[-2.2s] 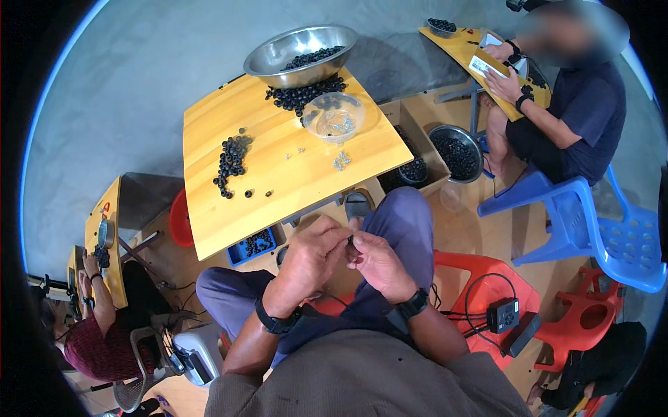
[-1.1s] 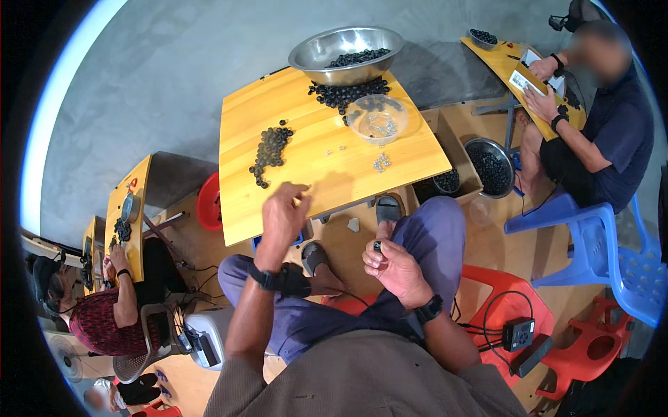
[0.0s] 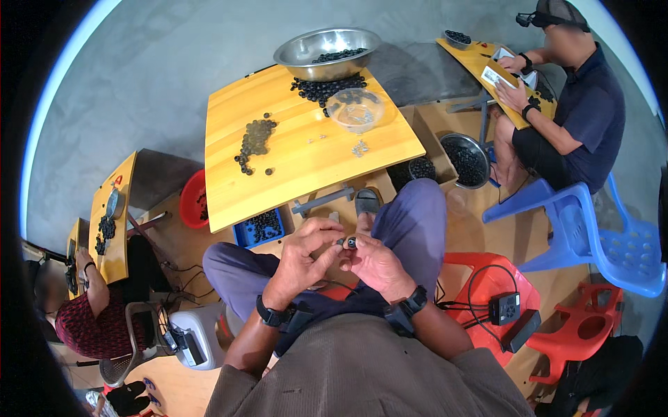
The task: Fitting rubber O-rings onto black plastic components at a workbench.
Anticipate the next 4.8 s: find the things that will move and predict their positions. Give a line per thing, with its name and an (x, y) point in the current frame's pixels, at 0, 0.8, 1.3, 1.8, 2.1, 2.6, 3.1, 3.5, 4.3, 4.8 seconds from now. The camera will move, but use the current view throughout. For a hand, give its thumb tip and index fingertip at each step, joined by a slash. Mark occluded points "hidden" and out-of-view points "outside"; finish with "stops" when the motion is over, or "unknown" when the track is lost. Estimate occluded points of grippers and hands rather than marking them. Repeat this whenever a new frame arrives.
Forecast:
small black plastic cap: (340, 242) (349, 243) (355, 244) (351, 240) (352, 240) (352, 239) hidden hidden hidden hidden
left hand: (337, 250)/(338, 240) (349, 254)/(350, 240) (352, 252)/(353, 239) (350, 249)/(353, 236) (350, 249)/(353, 237) (350, 247)/(351, 235) (352, 259)/(355, 248) (353, 246)/(352, 242) (364, 233)/(365, 236) (349, 239)/(349, 239)
right hand: (360, 241)/(350, 245) (364, 243)/(345, 242) (367, 243)/(345, 241) (362, 239)/(346, 242) (362, 242)/(345, 247) (356, 242)/(346, 251) (359, 247)/(347, 259) (353, 251)/(345, 263) (351, 245)/(350, 256) (447, 146)/(439, 146)

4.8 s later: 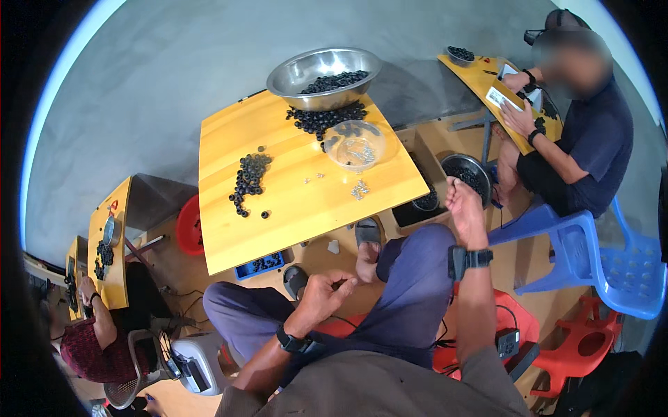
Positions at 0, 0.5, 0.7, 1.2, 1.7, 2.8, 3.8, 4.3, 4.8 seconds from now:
black plastic socket component: (265, 215) (265, 215) (270, 213) (333, 214) (376, 233) (389, 223) (386, 224) (387, 224) (382, 220)
small metal spring: hidden hidden hidden hidden hidden hidden hidden (362, 166) (339, 207)
clear plastic bowl: (354, 145) (354, 145) (354, 145) (354, 145) (354, 145) (354, 145) (372, 133) stops
left hand: (352, 285)/(352, 284) (285, 225)/(282, 222) (271, 217)/(268, 214) (331, 223)/(334, 219) (375, 243)/(376, 233) (359, 175)/(349, 171) (370, 166)/(357, 168) (353, 169)/(345, 170) (334, 211)/(334, 219)
right hand: (455, 182)/(447, 182) (454, 201)/(437, 196) (446, 221)/(427, 215) (399, 227)/(385, 226) (382, 235)/(369, 237) (393, 227)/(383, 225) (388, 229)/(381, 226) (390, 228)/(382, 226) (385, 221)/(379, 224)

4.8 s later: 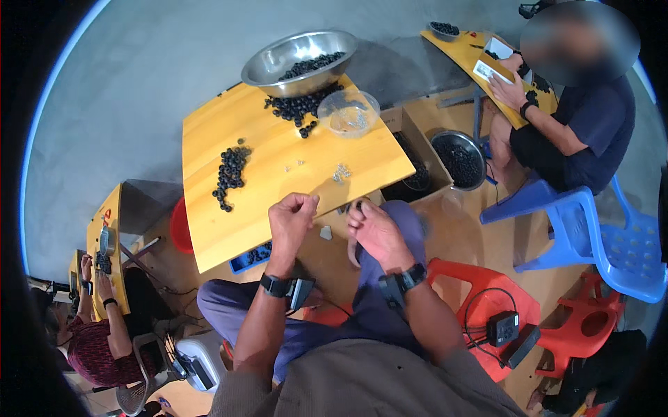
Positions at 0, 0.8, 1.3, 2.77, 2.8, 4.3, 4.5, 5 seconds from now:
black plastic socket component: (359, 205) (392, 213) (405, 223) (421, 235) (421, 235) hidden hidden (366, 242)
small metal spring: (316, 195) hidden hidden hidden hidden (344, 271) hidden hidden
left hand: (312, 199)/(312, 208) (300, 269)/(299, 268) (326, 272)/(322, 271) (335, 292)/(333, 291) (336, 289)/(334, 287) (338, 282)/(341, 275) (347, 280)/(352, 270) (221, 214)/(220, 211)
right hand: (364, 206)/(358, 210) (400, 218)/(387, 217) (408, 224)/(400, 229) (428, 236)/(413, 237) (428, 236)/(412, 238) (348, 267)/(336, 267) (356, 268)/(343, 271) (374, 242)/(367, 252)

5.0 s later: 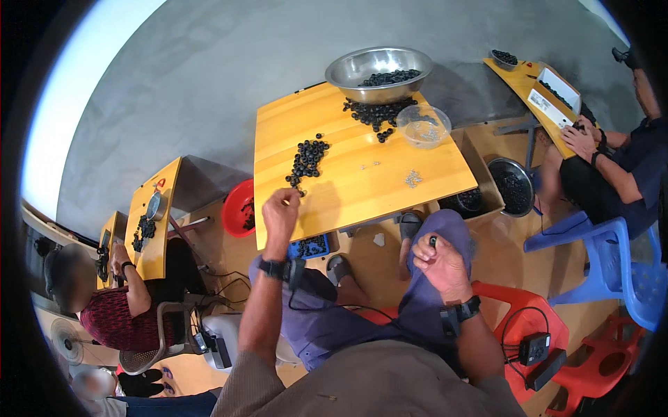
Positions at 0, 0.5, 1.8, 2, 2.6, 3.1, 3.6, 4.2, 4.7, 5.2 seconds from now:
black plastic socket component: (433, 241) (429, 247) (396, 264) (403, 264) (395, 270) (393, 270) (395, 269) (396, 274) (402, 276) (404, 277)
small black plastic cap: hidden hidden (388, 265) (382, 262) (381, 271) (389, 269) (392, 269) (393, 274) (398, 275) (400, 276)
left hand: (293, 198)/(293, 195) (300, 184)/(294, 182) (386, 271)/(387, 262) (378, 270)/(382, 264) (378, 279)/(381, 270) (388, 276)/(390, 268) (392, 276)/(394, 268) (396, 280)/(397, 272) (400, 288)/(401, 275) (399, 286)/(403, 273)
right hand: (441, 242)/(432, 251) (437, 247)/(430, 258) (402, 264)/(390, 260) (411, 265)/(396, 263) (401, 270)/(388, 269) (400, 270)/(385, 268) (402, 270)/(387, 271) (403, 274)/(392, 280) (410, 275)/(394, 283) (413, 275)/(396, 285)

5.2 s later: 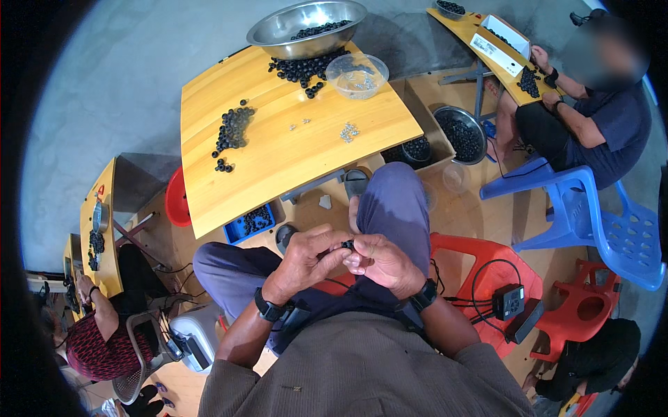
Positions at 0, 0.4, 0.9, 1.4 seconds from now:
left hand: (346, 255)/(348, 240) (348, 256)/(353, 237) (345, 245)/(350, 233) (340, 223)/(345, 232)
right hand: (359, 241)/(343, 254) (352, 243)/(341, 250) (344, 238)/(336, 243) (332, 242)/(329, 245)

